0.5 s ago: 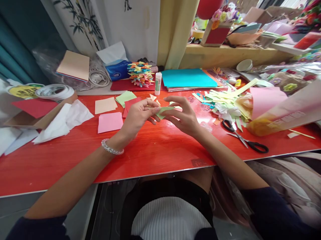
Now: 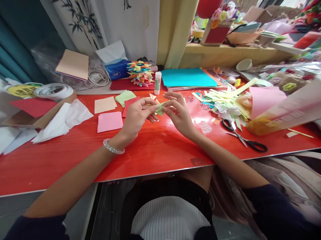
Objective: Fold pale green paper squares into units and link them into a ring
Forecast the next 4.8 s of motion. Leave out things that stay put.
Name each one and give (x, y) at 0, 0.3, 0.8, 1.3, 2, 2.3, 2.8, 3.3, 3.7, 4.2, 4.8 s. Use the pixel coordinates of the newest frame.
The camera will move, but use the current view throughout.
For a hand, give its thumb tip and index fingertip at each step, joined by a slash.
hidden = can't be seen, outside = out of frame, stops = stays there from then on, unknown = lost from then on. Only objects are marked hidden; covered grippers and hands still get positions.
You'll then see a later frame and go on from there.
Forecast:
pale green folded paper unit: (160, 109) (160, 110) (160, 111) (161, 112) (164, 111) (164, 114) (160, 114) (158, 114) (158, 116) (162, 110) (158, 108)
left hand: (160, 106)/(158, 106) (160, 107)/(158, 106) (163, 110)/(160, 108) (162, 111)/(159, 108) (162, 111)/(161, 106) (163, 116)/(163, 114) (162, 112)/(158, 116) (161, 110)/(156, 118) (160, 112)/(159, 115) (162, 115)/(169, 105) (163, 110)/(158, 106)
right hand: (164, 109)/(162, 111) (162, 109)/(163, 111) (162, 107)/(165, 112) (161, 109)/(165, 113) (164, 107)/(168, 109) (159, 112)/(167, 114) (160, 108)/(165, 114) (156, 119)/(159, 122) (156, 118)/(159, 124) (161, 111)/(158, 116) (164, 106)/(163, 107)

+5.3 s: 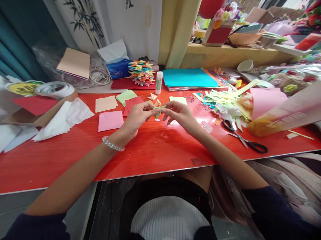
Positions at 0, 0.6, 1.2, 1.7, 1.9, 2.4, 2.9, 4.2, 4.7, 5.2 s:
pale green folded paper unit: (159, 111) (162, 112) (163, 109) (163, 108) (163, 108) (162, 109) (160, 110) (158, 119) (158, 115) (159, 117)
left hand: (163, 109)/(158, 114) (162, 109)/(160, 112) (160, 108)/(161, 110) (158, 108)/(159, 112) (158, 106)/(160, 111) (159, 107)/(160, 113) (160, 107)/(160, 112) (161, 113)/(155, 115) (167, 116)/(158, 122) (164, 115)/(159, 119)
right hand: (161, 110)/(162, 111) (160, 112)/(163, 119) (163, 110)/(164, 116) (165, 111)/(162, 114) (166, 110)/(164, 115) (164, 111)/(163, 115) (156, 117)/(157, 123) (159, 126)/(165, 131) (158, 123)/(159, 127) (158, 122)/(161, 126)

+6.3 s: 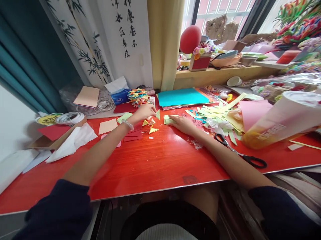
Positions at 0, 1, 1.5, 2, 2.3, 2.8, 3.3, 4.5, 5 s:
pale green paper square: (169, 119) (187, 106) (190, 104) (186, 108) (184, 109) (179, 110) (177, 114) (173, 112) (172, 111)
left hand: (156, 114)/(156, 113) (153, 113)/(156, 116) (141, 113)/(148, 112) (144, 117)/(154, 119) (138, 113)/(146, 118) (149, 111)/(157, 113) (160, 117)/(169, 119) (169, 116)/(173, 117) (167, 109)/(167, 112)
right hand: (169, 123)/(168, 117) (189, 104)/(190, 107) (189, 109)/(190, 108) (185, 113)/(189, 112) (184, 114)/(186, 112) (181, 115)/(183, 114) (180, 112)/(180, 115) (176, 112)/(174, 107) (177, 108)/(173, 104)

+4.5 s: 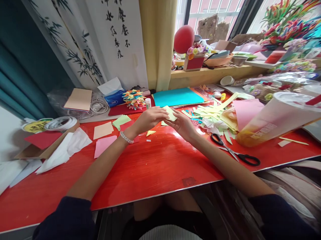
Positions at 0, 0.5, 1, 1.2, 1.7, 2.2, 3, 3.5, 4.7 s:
pale green paper square: (170, 114) (169, 114) (169, 114) (170, 114) (172, 110) (173, 115) (170, 119) (170, 120) (172, 128)
left hand: (166, 119)/(170, 120) (164, 112)/(163, 115) (165, 110)/(166, 105) (164, 112)/(162, 102) (164, 112)/(171, 108) (173, 115)/(174, 115) (172, 113)/(169, 115) (172, 114)/(167, 115) (174, 119)/(172, 124)
right hand: (173, 114)/(171, 109) (173, 111)/(169, 107) (175, 115)/(178, 117) (179, 108)/(176, 106) (181, 105)/(177, 105) (178, 108)/(176, 110) (173, 112)/(172, 117) (172, 113)/(171, 117) (172, 117)/(173, 121)

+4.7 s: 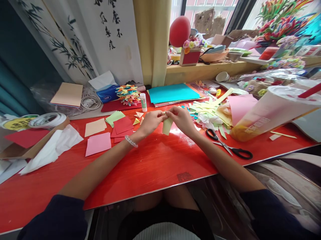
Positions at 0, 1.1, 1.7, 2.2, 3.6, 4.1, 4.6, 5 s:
pale green paper square: (167, 124) (169, 121) (170, 115) (165, 117) (166, 120) (167, 121) (168, 122) (168, 125)
left hand: (169, 115)/(167, 120) (170, 121)/(165, 123) (162, 118)/(163, 118) (165, 114)/(168, 110) (165, 107)/(167, 111) (168, 114)/(165, 118) (168, 115)/(165, 119) (171, 118)/(166, 122)
right hand: (167, 112)/(168, 117) (172, 108)/(173, 113) (174, 105)/(176, 109) (168, 109)/(168, 104) (169, 108)/(167, 112) (167, 109)/(167, 114) (167, 109)/(168, 115) (164, 112)/(166, 116)

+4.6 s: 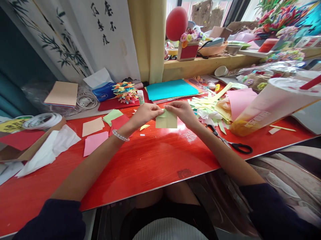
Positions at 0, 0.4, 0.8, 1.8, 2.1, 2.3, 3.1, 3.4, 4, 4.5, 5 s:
left hand: (166, 111)/(163, 116) (169, 114)/(164, 118) (170, 118)/(166, 120) (166, 123)/(163, 125) (164, 116)/(160, 120) (163, 110)/(162, 114) (162, 110)/(163, 113) (162, 111)/(162, 113) (165, 114)/(161, 114) (163, 119)/(160, 121) (162, 121)/(157, 123)
right hand: (165, 105)/(166, 112) (163, 109)/(164, 113) (163, 109)/(166, 114) (161, 113)/(165, 118) (163, 108)/(161, 107) (166, 106)/(164, 99) (165, 105)/(161, 105) (162, 108)/(162, 115) (161, 111)/(163, 117) (161, 112)/(167, 119) (160, 113)/(168, 120)

